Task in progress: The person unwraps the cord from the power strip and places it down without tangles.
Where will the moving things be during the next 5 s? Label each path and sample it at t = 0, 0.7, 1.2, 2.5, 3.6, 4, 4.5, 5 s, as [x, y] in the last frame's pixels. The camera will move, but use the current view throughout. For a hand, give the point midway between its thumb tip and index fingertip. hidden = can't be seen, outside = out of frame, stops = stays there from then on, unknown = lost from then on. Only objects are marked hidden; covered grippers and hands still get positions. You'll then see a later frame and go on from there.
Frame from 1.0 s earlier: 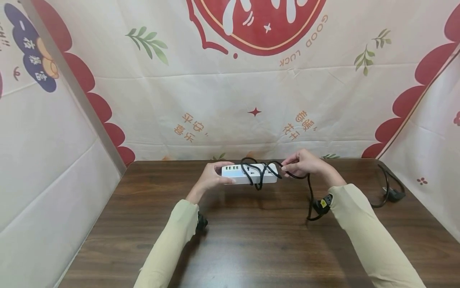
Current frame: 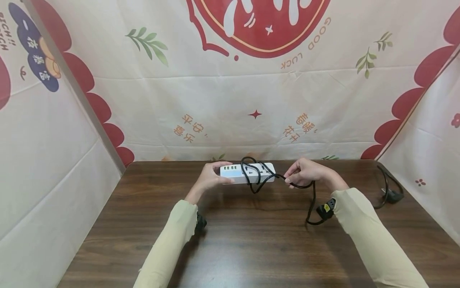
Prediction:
black power cord: [302, 186] [298, 192] [297, 191] [295, 183] [295, 176] [297, 174] [302, 171] [306, 170]
right hand: [293, 182] [290, 187] [288, 187] [288, 176] [287, 165] [288, 162] [292, 158] [295, 157]

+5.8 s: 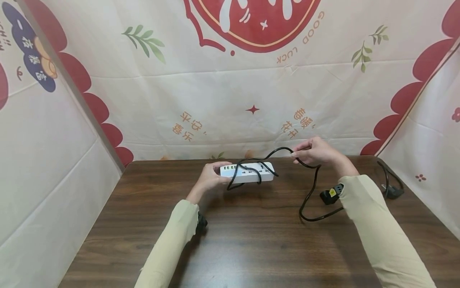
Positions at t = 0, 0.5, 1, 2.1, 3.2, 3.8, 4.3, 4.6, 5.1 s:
black power cord: [310, 166] [314, 165] [318, 168] [323, 180] [315, 181] [310, 178] [309, 172] [307, 170] [300, 167]
right hand: [300, 154] [305, 156] [309, 159] [316, 175] [305, 175] [300, 172] [300, 167] [299, 164] [295, 163]

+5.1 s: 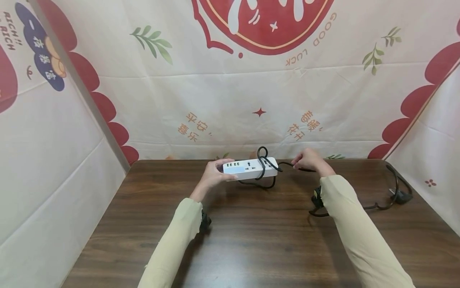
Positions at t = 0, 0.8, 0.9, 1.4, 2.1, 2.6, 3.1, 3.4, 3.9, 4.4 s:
black power cord: [306, 170] [298, 170] [298, 170] [299, 172] [300, 173] [296, 174] [295, 174] [295, 175] [293, 179] [294, 191]
right hand: [301, 166] [286, 165] [285, 165] [289, 168] [285, 159] [279, 153] [278, 152] [279, 151] [282, 150] [286, 153]

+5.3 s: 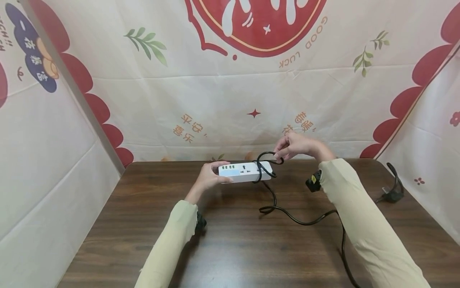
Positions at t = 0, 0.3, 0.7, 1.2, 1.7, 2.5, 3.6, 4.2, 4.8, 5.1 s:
right hand: [283, 156] [284, 159] [287, 162] [290, 168] [291, 174] [291, 180] [291, 175] [291, 168] [291, 159] [293, 154]

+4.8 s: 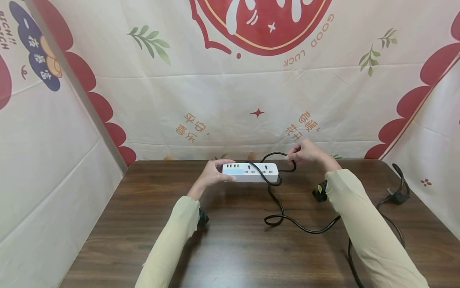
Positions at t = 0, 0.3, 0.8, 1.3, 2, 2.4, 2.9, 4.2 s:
black power cord: [290, 218] [290, 218] [290, 216] [292, 215] [297, 209] [297, 207] [302, 201] [307, 196]
right hand: [295, 159] [296, 154] [306, 150] [319, 152] [336, 154] [343, 154] [352, 156] [357, 165]

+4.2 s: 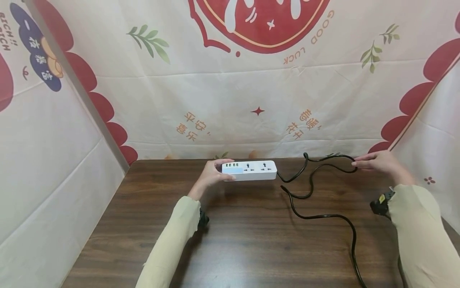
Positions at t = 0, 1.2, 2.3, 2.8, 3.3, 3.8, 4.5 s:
black power cord: [308, 195] [298, 192] stops
right hand: [359, 164] [318, 136] [303, 142] stops

